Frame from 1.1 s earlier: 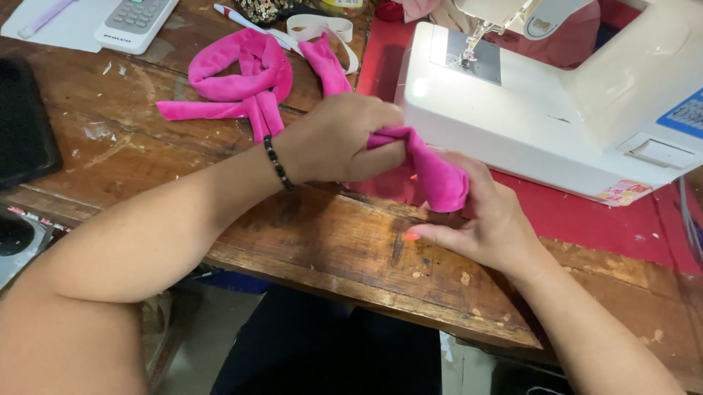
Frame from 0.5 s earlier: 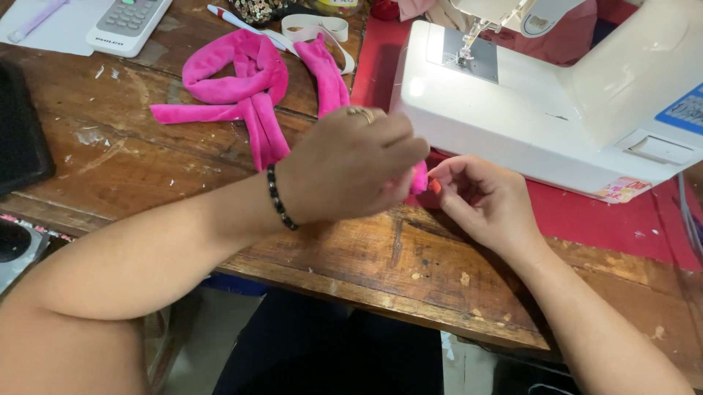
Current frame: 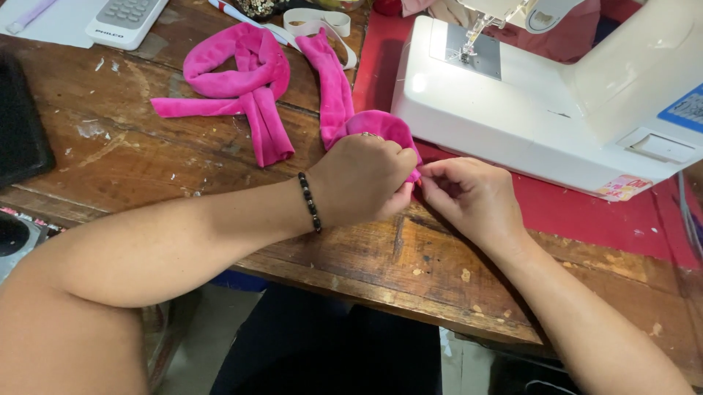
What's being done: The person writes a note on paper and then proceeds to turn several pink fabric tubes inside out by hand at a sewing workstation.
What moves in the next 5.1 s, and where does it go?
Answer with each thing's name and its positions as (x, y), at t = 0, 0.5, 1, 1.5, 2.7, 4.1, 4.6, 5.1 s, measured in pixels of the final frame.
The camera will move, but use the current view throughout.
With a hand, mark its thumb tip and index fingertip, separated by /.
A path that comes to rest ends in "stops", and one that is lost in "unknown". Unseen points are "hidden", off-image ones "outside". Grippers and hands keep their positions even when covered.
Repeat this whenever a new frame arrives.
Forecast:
long pink fabric tube: (351, 125) (356, 119) (349, 125) (342, 123) (344, 109) (520, 225) (514, 238) (475, 257)
left hand: (408, 188)/(395, 176) (399, 181)/(388, 176) (416, 179)/(397, 177) (392, 181)/(409, 166) (420, 196)/(406, 177) (340, 122)/(359, 123) (342, 131)/(319, 141) (302, 168)/(246, 188)
right hand: (421, 180)/(422, 175) (440, 168)/(439, 165) (431, 189)/(430, 184) (427, 202)/(433, 193) (449, 193)/(450, 190) outside/(688, 302) (695, 347)/(689, 321) (652, 311)/(638, 302)

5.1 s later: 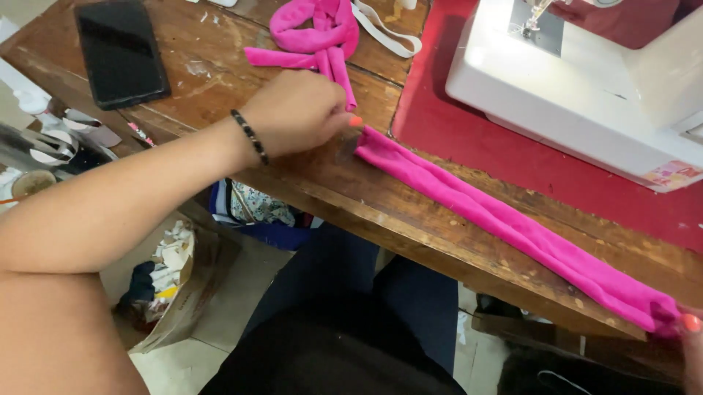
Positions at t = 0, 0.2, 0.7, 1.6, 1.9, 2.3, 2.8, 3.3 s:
long pink fabric tube: (509, 228) (515, 229) (503, 223) (512, 205) (514, 202) (472, 219) (488, 212) (486, 213)
left hand: (363, 120)/(316, 130) (391, 136)/(352, 146) (384, 114)/(384, 113) (393, 135)/(392, 144) (361, 111)/(370, 108) (343, 133)/(338, 149) (439, 295)/(475, 218) (418, 265)/(448, 189)
right hand: (687, 312)/(673, 304) (681, 305)/(666, 306) (692, 319)/(701, 317) (685, 298)/(690, 287) outside (667, 289)/(666, 285) (469, 307)/(491, 227) (497, 288)/(519, 212)

